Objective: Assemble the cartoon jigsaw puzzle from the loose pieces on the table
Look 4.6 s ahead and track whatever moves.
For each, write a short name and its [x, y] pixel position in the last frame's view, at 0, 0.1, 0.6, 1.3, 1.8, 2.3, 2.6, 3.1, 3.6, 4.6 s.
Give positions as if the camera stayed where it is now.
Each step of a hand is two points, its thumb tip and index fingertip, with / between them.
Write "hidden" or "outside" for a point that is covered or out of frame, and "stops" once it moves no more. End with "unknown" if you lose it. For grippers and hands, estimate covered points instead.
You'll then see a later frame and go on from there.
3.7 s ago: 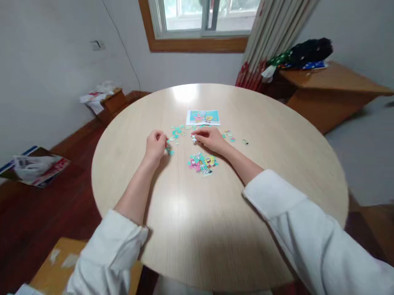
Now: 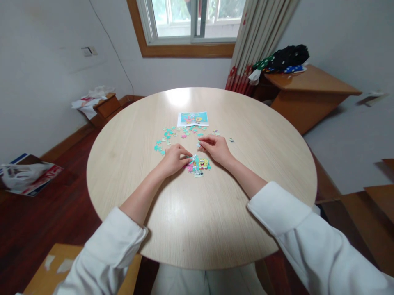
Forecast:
white and teal puzzle piece: [199, 146] [200, 148] [195, 151] stops
left hand: [190, 159]/[193, 158] [192, 162]/[195, 160] [189, 152]/[189, 153] [192, 155]/[194, 149] [189, 152]/[188, 147] stops
right hand: [197, 142]/[198, 141] [198, 145]/[199, 143] [194, 149]/[196, 147] [193, 149]/[196, 147] [193, 152]/[190, 147] [193, 153]/[190, 147] [192, 153]/[191, 147] [193, 153]/[192, 148] stops

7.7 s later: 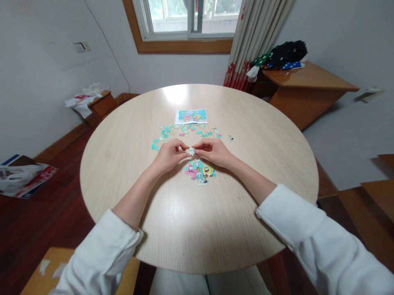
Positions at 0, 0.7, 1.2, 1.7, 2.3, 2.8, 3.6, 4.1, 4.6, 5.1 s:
white and teal puzzle piece: [191, 152] [193, 153] [192, 154] [193, 154] [194, 157] stops
left hand: [190, 154]/[187, 153] [192, 157]/[189, 154] [191, 156]/[190, 154] [190, 157]/[189, 154] [190, 161]/[185, 160] [190, 160]/[186, 160] [190, 161]/[187, 161] [190, 161]/[187, 160] [185, 158]/[194, 160] [183, 158]/[192, 161]
right hand: [192, 153]/[191, 152] [193, 154]/[192, 152] [194, 154]/[191, 153] [195, 153]/[191, 152] [196, 156]/[193, 157] [196, 157]/[193, 158] [194, 157]/[193, 157] [195, 157]/[192, 157] [218, 137]/[213, 137] [223, 136]/[215, 135]

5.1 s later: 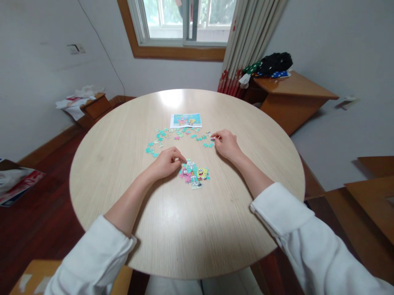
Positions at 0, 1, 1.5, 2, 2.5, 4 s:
left hand: [178, 162]/[186, 164] [146, 145]/[152, 143] [150, 145]/[155, 144] [154, 146]/[157, 145] stops
right hand: [216, 139]/[209, 139] [207, 142]/[203, 139] [204, 143]/[199, 141] [201, 142]/[197, 140] [185, 138]/[179, 140] [184, 141]/[187, 143]

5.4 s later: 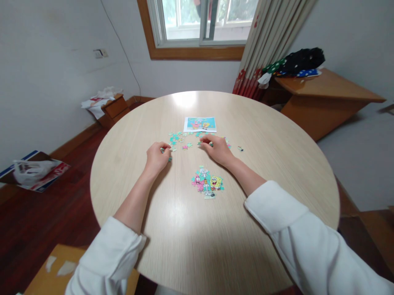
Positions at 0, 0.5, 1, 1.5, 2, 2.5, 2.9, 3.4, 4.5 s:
teal puzzle piece: [199, 144] [206, 151] [210, 156] [209, 158] [208, 161] stops
right hand: [201, 144]/[199, 143] [206, 152]/[207, 152] [210, 156]/[209, 154] [209, 157]/[207, 157] [210, 160]/[205, 160] [209, 162]/[205, 163] [209, 164]/[204, 163] [209, 165]/[207, 165] [209, 163]/[204, 164]

